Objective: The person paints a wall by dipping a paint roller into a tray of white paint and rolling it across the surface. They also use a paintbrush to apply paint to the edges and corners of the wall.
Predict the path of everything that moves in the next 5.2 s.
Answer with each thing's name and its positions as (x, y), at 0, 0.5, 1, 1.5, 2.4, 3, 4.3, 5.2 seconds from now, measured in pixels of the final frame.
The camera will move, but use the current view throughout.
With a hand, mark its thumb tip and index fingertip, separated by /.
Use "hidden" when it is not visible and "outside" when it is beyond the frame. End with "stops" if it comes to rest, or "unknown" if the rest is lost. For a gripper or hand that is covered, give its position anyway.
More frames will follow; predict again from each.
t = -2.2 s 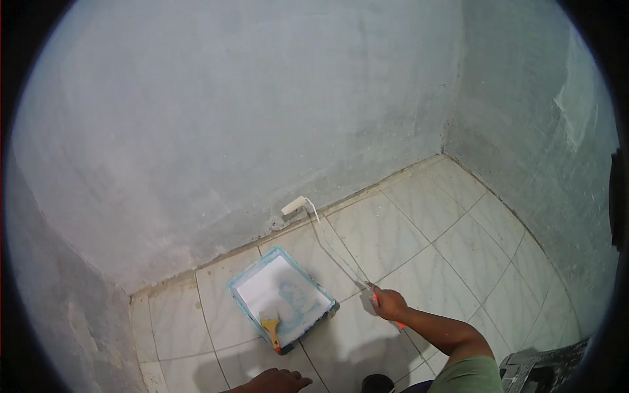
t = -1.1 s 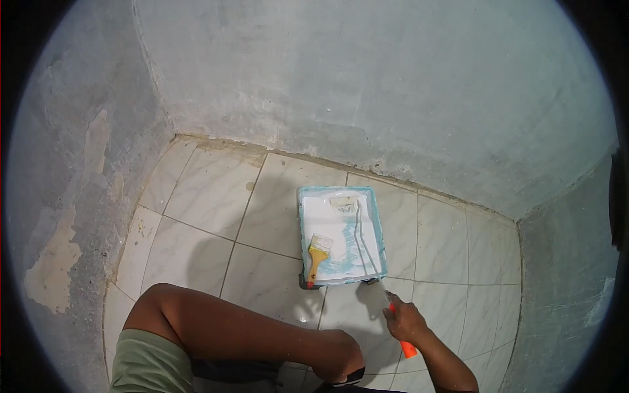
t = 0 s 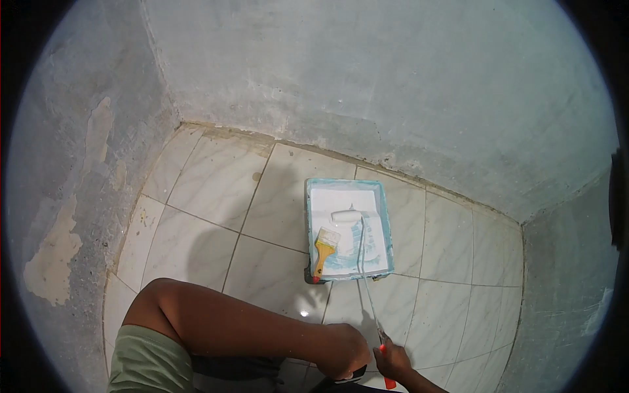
paint roller with orange handle: (366, 287) (360, 286) (373, 291) (383, 290) (382, 297) (390, 308) (478, 303) (484, 178)
left hand: (345, 377)/(350, 361) (343, 379)/(348, 364) (346, 376)/(350, 360) (341, 382)/(344, 367) (345, 381)/(346, 366) (342, 378)/(342, 365) (459, 370)/(429, 362) (511, 259)/(491, 271)
right hand: (374, 350)/(382, 331) (366, 347)/(374, 326) (387, 356)/(394, 340) (390, 358)/(397, 343) (390, 362)/(394, 349) (409, 371)/(411, 360) (512, 375)/(511, 378) (550, 224)/(547, 222)

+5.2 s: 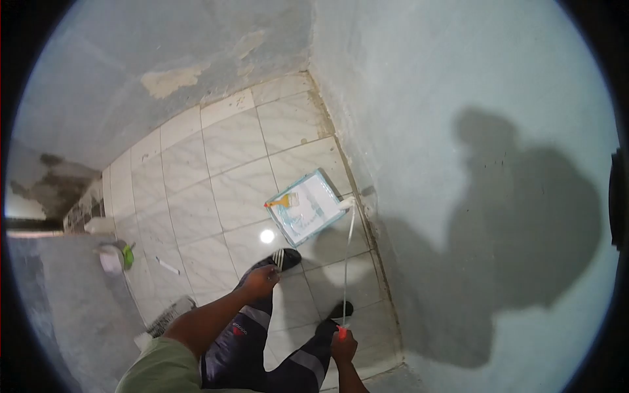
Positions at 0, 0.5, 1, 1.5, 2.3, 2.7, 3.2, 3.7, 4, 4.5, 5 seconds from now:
paint roller with orange handle: (347, 265) (377, 281) (383, 270) (364, 238) (356, 244) (360, 265) (348, 206) (357, 198) (355, 206) (352, 209) (354, 215)
left hand: (279, 278)/(276, 272) (310, 350)/(307, 346) (324, 328)/(322, 324) (322, 309)/(319, 303) (320, 318)/(320, 311) (312, 304)/(311, 298) (298, 249)/(296, 241) (262, 168)/(260, 162) (258, 181)/(255, 176) (246, 194)/(245, 188) (251, 196)/(251, 190)
right hand: (334, 333)/(340, 334) (368, 333)/(372, 329) (374, 317)/(378, 315) (365, 269)/(374, 260) (362, 275)/(367, 267) (360, 303)/(366, 296) (353, 241)/(357, 236) (358, 241)/(362, 237) (356, 252)/(359, 248) (352, 253)/(354, 248) (353, 260)/(355, 256)

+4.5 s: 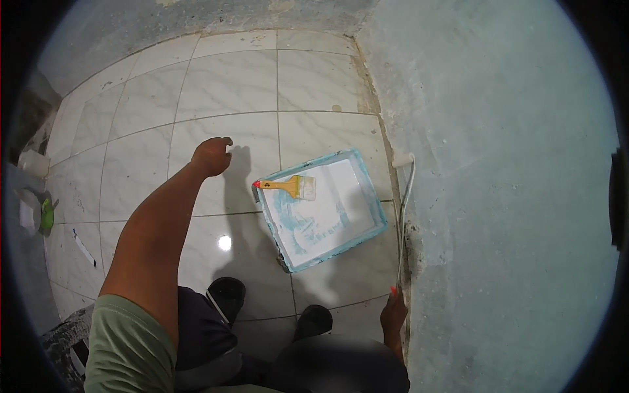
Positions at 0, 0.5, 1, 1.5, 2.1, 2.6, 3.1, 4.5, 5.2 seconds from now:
paint roller with orange handle: (403, 224) (403, 234) (408, 283) (412, 305) (408, 271) (400, 175) (418, 271) (419, 194) (423, 210)
left hand: (228, 155)/(229, 145) (235, 161)/(238, 151) (230, 163)/(234, 152) (236, 166)/(242, 155) (237, 167)/(242, 155) (220, 172)/(223, 162) (234, 165)/(239, 155) (426, 233)/(411, 229) (431, 268)/(421, 267)
right hand: (392, 294)/(395, 287) (392, 305)/(394, 300) (394, 344)/(394, 345) (400, 377)/(402, 372) (396, 338)/(399, 335) (405, 227)/(409, 220) (401, 342)/(402, 338) (417, 251)/(426, 244) (427, 295)/(424, 282)

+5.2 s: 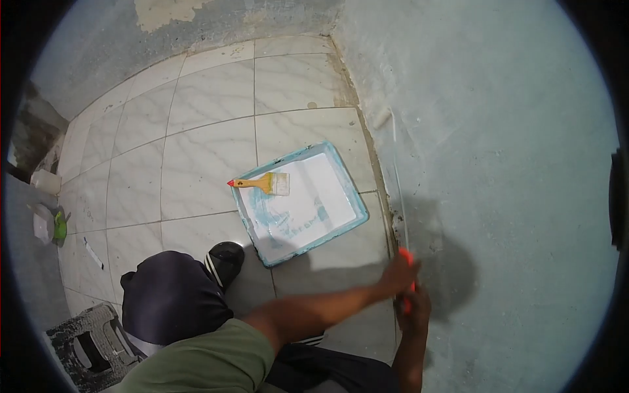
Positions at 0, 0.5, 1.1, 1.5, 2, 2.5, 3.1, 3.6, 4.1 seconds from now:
paint roller with orange handle: (401, 196) (394, 182) (415, 252) (400, 178) (392, 156) (385, 153) (384, 139) (358, 84) (340, 65)
left hand: (417, 261)/(407, 259) (411, 253)/(403, 250) (403, 352)/(394, 338) (416, 255)/(410, 243) (407, 223)/(401, 217) (392, 225)/(382, 201) (402, 216)/(386, 193) (376, 130)/(363, 119) (352, 100)/(342, 91)
right hand: (408, 290)/(407, 275) (405, 269)/(402, 268) (396, 351)/(394, 339) (410, 280)/(406, 270) (405, 241)/(402, 226) (398, 277)/(388, 274) (395, 285)/(395, 285) (391, 233)/(393, 227) (318, 246)/(329, 231)

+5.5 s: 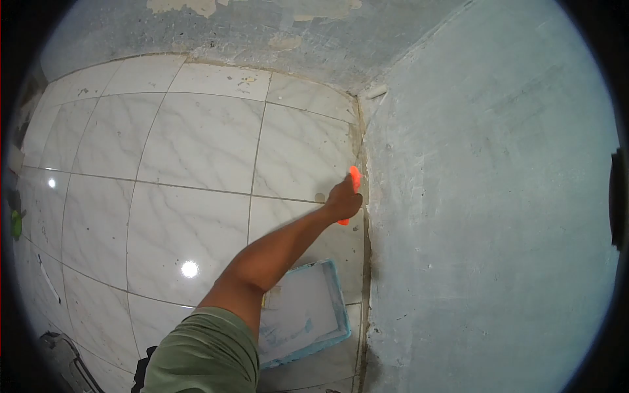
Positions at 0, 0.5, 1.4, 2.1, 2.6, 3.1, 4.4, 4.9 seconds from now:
paint roller with orange handle: (363, 147) (375, 150) (377, 151) hidden hidden (366, 158) hidden hidden
left hand: (356, 194)/(353, 179) (368, 199)/(364, 181) (374, 206)/(367, 185) unknown

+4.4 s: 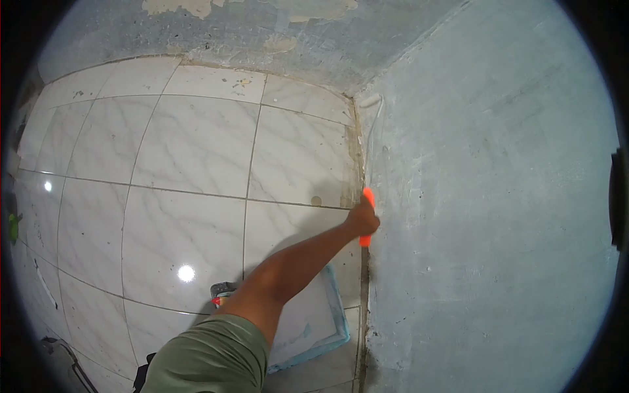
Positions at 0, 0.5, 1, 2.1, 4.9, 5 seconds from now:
paint roller with orange handle: hidden hidden hidden (374, 293) hidden (364, 169)

